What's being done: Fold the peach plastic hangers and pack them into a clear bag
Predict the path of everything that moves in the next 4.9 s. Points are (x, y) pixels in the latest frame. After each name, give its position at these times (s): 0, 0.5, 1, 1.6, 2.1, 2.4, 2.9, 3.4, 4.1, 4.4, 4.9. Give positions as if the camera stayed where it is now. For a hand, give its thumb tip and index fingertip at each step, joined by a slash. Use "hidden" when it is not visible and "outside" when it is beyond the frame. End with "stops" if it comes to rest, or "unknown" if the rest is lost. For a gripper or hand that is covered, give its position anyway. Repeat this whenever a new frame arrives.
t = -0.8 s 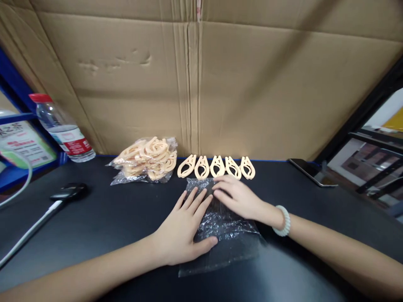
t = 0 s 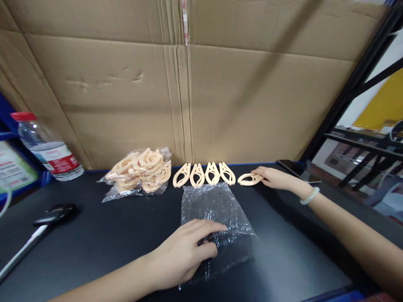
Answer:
clear plastic bag: (216, 228) (218, 228) (215, 220) (210, 225) (218, 231) (217, 230) (218, 231) (214, 227) (217, 228) stops
folded peach plastic hanger: (250, 179) (279, 203) (232, 241) (219, 205) stops
folded peach plastic hanger: (227, 174) (227, 174) (227, 174) (227, 174) (232, 177) (250, 187) (277, 182) (246, 191) (202, 205) (198, 205) (198, 205)
folded peach plastic hanger: (212, 174) (212, 174) (212, 174) (212, 174) (212, 174) (212, 174) (212, 174) (212, 174) (212, 174) (212, 174) (224, 176)
left hand: (199, 248)/(214, 257) (210, 246)/(230, 243) (209, 246)/(231, 227) (208, 249)/(230, 232) (210, 250)/(224, 243) (210, 250)/(224, 241) (210, 248)/(224, 236) (201, 244)/(223, 225) (201, 245)/(224, 227) (204, 247)/(225, 234) (205, 245)/(224, 230)
right hand: (262, 178)/(250, 175) (301, 207)/(297, 202) (247, 277)/(235, 280) (225, 222)/(232, 225) (236, 172)/(227, 172) (259, 185)/(251, 182) (294, 181)/(290, 176) unknown

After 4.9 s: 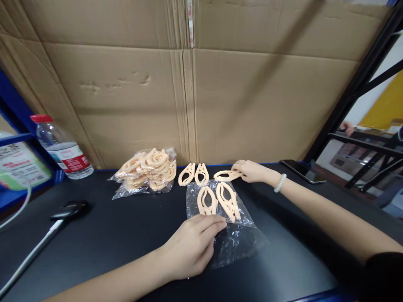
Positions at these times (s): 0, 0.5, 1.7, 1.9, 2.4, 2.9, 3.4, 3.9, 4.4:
folded peach plastic hanger: (228, 175) (243, 181) (241, 241) (224, 201) (221, 194) (218, 198) stops
folded peach plastic hanger: (201, 174) (201, 174) (201, 174) (201, 174) (201, 174) (201, 175) (214, 175) (255, 180) (237, 185)
left hand: (211, 240)/(230, 227) (212, 240)/(232, 227) (209, 234)/(229, 217) (208, 235)/(231, 220) (209, 234)/(229, 220) (208, 240)/(231, 227) (208, 241)/(230, 229) (209, 237)/(231, 225) (208, 232)/(231, 216)
right hand: (241, 174)/(232, 174) (256, 181)/(251, 176) (279, 279)/(256, 275) (238, 232)/(236, 234) (228, 223)/(231, 230) (213, 169)/(199, 169) (222, 172)/(217, 173) (267, 170)/(264, 171) unknown

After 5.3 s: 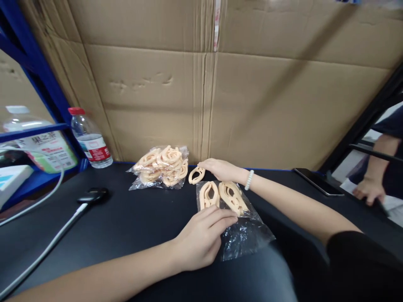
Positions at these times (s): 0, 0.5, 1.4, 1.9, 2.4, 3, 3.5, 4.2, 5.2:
clear plastic bag: (233, 220) (232, 219) (228, 214) (225, 216) (229, 214) (226, 209) (227, 207) (224, 205) (225, 202)
folded peach plastic hanger: (230, 199) (230, 199) (230, 199) (230, 199) (235, 192) (236, 201) (234, 200) (231, 200) (231, 198)
folded peach plastic hanger: (210, 196) (210, 196) (210, 196) (210, 196) (213, 196) (214, 204) (214, 202) stops
folded peach plastic hanger: (197, 174) (210, 170) (250, 241) (227, 201) (224, 197) (227, 205) (226, 204) (224, 203) (224, 200)
left hand: (216, 234)/(240, 222) (215, 233)/(240, 222) (218, 225)/(239, 210) (218, 218)/(236, 208) (205, 229)/(210, 234) (203, 219)/(201, 226) (201, 213)/(203, 226) (197, 215)/(212, 214) (201, 226)/(206, 225)
right hand: (213, 170)/(198, 167) (221, 170)/(215, 170) (285, 280)/(258, 284) (250, 215)/(238, 213) (259, 221)/(252, 218) (259, 206)/(261, 210) (257, 202)/(261, 204) (255, 207)/(244, 207) (255, 214)/(244, 206)

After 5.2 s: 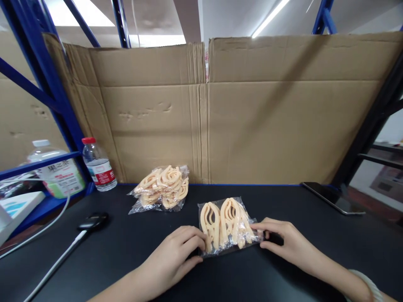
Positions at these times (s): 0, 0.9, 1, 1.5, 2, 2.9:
clear plastic bag: (227, 226) (243, 236) (247, 239) (272, 230) (271, 230) (298, 193)
folded peach plastic hanger: (239, 221) (257, 228) (265, 232) (293, 231) (286, 228) (310, 193)
folded peach plastic hanger: (210, 225) (227, 234) (231, 238) (253, 235) (253, 228) hidden
folded peach plastic hanger: (232, 221) (251, 228) (259, 232) (286, 232) (281, 228) (304, 192)
folded peach plastic hanger: (212, 225) (229, 233) (235, 237) (257, 233) (256, 226) hidden
folded peach plastic hanger: (226, 224) (243, 232) (248, 236) (271, 230) (270, 226) (295, 188)
left hand: (199, 256)/(205, 255) (203, 257)/(219, 265) (207, 253)/(221, 262) (237, 197)/(232, 201) (240, 208)/(239, 200) (304, 210)/(302, 195)
right hand: (261, 241)/(248, 230) (280, 225)/(273, 230) (287, 223)/(280, 228) (287, 194)/(279, 195) (286, 194)/(286, 192) (353, 181)/(356, 184)

